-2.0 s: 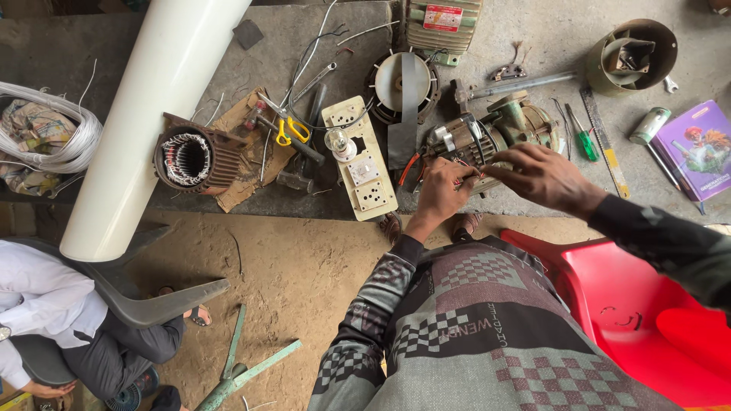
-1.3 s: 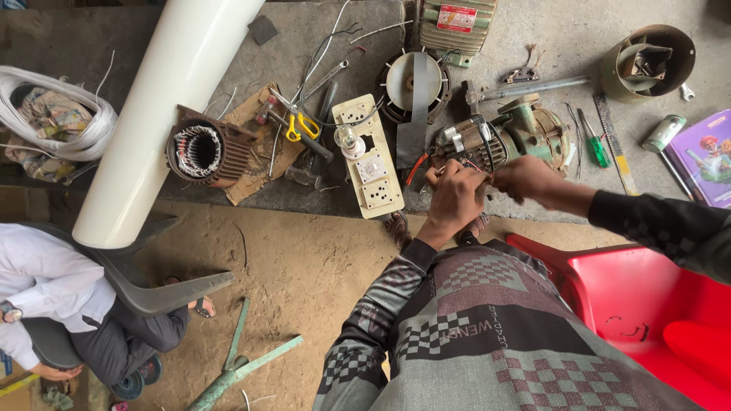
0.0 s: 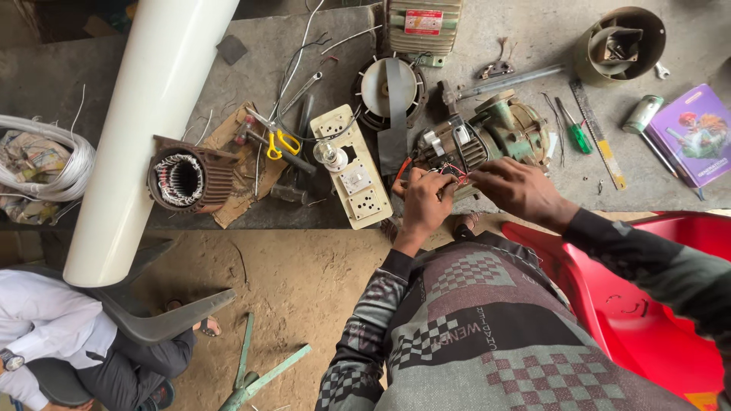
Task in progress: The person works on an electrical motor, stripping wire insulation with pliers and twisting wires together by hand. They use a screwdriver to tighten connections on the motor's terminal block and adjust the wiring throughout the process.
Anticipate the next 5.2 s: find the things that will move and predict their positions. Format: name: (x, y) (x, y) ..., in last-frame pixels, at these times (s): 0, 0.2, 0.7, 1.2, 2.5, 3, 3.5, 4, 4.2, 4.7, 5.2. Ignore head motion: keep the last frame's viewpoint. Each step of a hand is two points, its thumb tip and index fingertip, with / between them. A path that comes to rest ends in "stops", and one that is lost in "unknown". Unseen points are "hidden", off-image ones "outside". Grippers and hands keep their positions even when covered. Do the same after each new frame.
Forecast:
red and white motor lead wires: (457, 176) (452, 171) (447, 170) (456, 166) (441, 171) (447, 170) (452, 164) (452, 168) (444, 171) stops
left hand: (455, 185)/(454, 178) (458, 186)/(456, 177) (461, 187)/(457, 180) (466, 187)/(472, 178) (446, 189)/(446, 185) (453, 187)/(453, 179) (463, 179)/(465, 169) (457, 183)/(457, 177) (453, 186)/(450, 179) (449, 187)/(445, 182) (442, 184)/(439, 181)
right hand: (481, 188)/(471, 173) (481, 190)/(458, 176) (479, 186)/(455, 175) (477, 183)/(476, 177) (450, 188)/(450, 187) (475, 195)/(456, 177) (474, 182)/(470, 171) (474, 186)/(473, 176) (465, 191)/(458, 180) (457, 188)/(457, 183) (458, 187)/(457, 177)

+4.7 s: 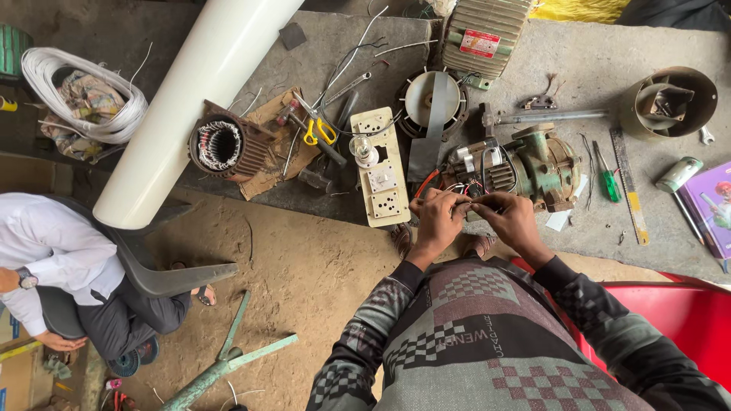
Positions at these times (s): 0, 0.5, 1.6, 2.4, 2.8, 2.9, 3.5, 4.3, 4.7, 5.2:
left hand: (470, 205)/(467, 199) (463, 201)/(461, 198) (454, 199)/(456, 194) (448, 201)/(449, 196) (464, 207)/(459, 196) (463, 207)/(460, 196) (460, 209)/(462, 202) (470, 217)/(468, 210) stops
right hand: (477, 209)/(477, 204) (479, 207)/(479, 197) (461, 203)/(458, 190) (456, 207)/(458, 197) (468, 204)/(469, 195) (470, 205)/(470, 196) (473, 213)/(472, 200) (476, 220)/(475, 209) (485, 212)/(481, 202) (488, 219)/(478, 201)

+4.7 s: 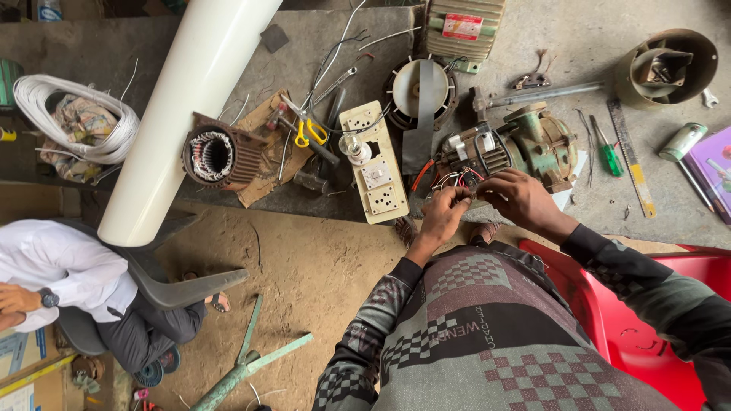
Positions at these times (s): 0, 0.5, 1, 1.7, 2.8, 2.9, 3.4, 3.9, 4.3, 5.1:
left hand: (467, 199)/(468, 196) (468, 199)/(473, 197) (467, 196)/(472, 197) (477, 197)/(480, 192) (490, 213)/(476, 215) (488, 215)/(476, 214) (422, 205)/(419, 200) (440, 188)/(436, 187) (454, 185)/(445, 182) (422, 189)/(423, 185)
right hand: (484, 198)/(479, 189) (487, 206)/(475, 188) (483, 203)/(472, 189) (486, 197)/(477, 184) (580, 241)/(581, 234) (598, 252)/(601, 251) (541, 228)/(546, 238) (445, 226)/(449, 229) (444, 212)/(446, 220) (449, 181)/(440, 186)

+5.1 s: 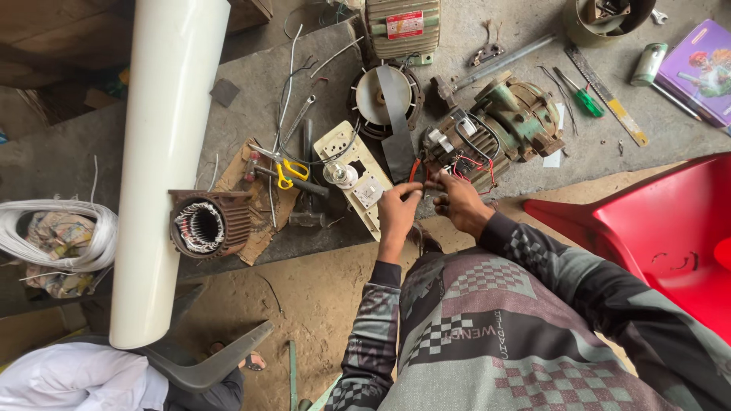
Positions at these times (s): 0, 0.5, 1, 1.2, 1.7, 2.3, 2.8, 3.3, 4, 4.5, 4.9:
left hand: (419, 190)/(419, 186) (436, 171)/(435, 175) (430, 184)/(432, 174) (427, 171)/(428, 161) (434, 168)/(436, 175) (432, 169)/(435, 172) (440, 172)/(442, 174) (435, 174)/(436, 177) (438, 174)/(439, 178) (435, 174)/(436, 180) (430, 177)/(440, 179)
right hand: (442, 173)/(434, 180) (451, 186)/(445, 190) (437, 193)/(439, 184) (436, 191)/(439, 184) (431, 195)/(445, 184) (443, 201)/(442, 193) (437, 203)/(437, 195) (445, 184)/(446, 185) (438, 195)/(443, 184) (453, 186)/(454, 185) (445, 204)/(445, 193)

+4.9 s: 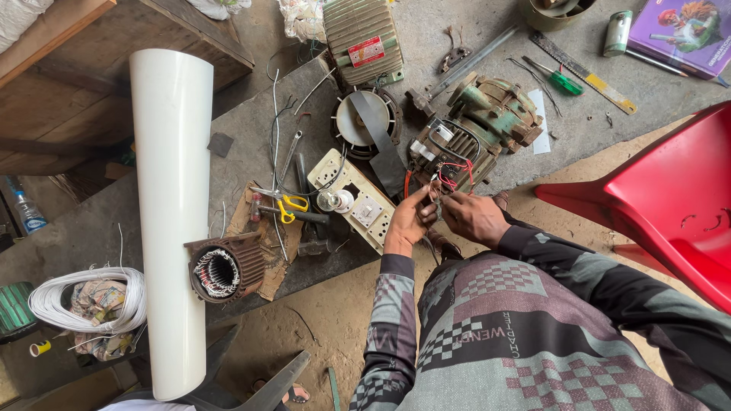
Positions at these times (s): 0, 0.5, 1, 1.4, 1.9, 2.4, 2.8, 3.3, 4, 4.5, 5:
left hand: (425, 186)/(436, 186) (431, 192)/(431, 196) (426, 192)/(431, 191) (424, 197)/(431, 188) (428, 198)/(432, 198) (421, 198)/(434, 201) (435, 200)/(439, 198) (429, 205)/(430, 201) (427, 196)/(438, 199) (435, 198)/(438, 196) (428, 187)/(429, 187)
right hand: (444, 209)/(442, 198) (442, 198)/(454, 203) (439, 197)/(440, 191) (434, 195)/(438, 195) (445, 189)/(457, 195) (437, 216)/(451, 202) (433, 199)/(436, 190) (430, 199)/(442, 195) (426, 190)/(450, 194) (445, 195)/(444, 189) (444, 197)/(441, 189)

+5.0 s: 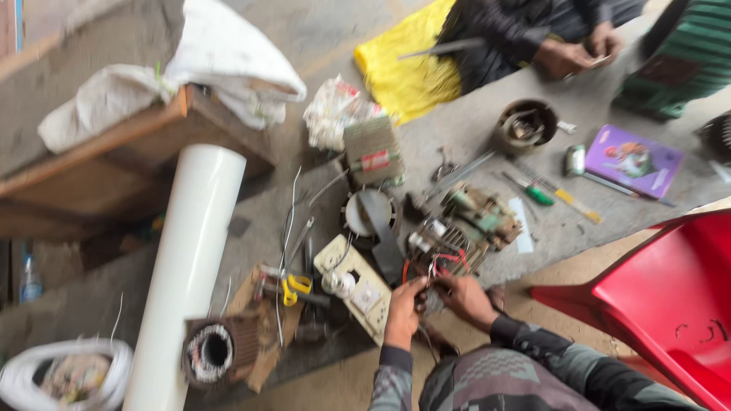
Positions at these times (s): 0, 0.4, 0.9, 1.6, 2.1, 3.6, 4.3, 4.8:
red and white motor lead wires: (442, 265) (438, 263) (435, 265) (437, 266) (435, 265) (428, 270) stops
left hand: (424, 279)/(426, 279) (425, 274)/(427, 272) (426, 280)/(424, 279) (416, 276)/(425, 275) (420, 285)/(416, 286) (401, 282)/(408, 281) (407, 273)/(406, 275) (411, 285)/(410, 282)
right hand: (440, 290)/(436, 282) (428, 289)/(426, 284) (429, 296)/(434, 297) (436, 310)/(437, 308) (437, 310)/(438, 308) (453, 307)/(454, 301) (459, 303)/(460, 295) (459, 304)/(460, 298)

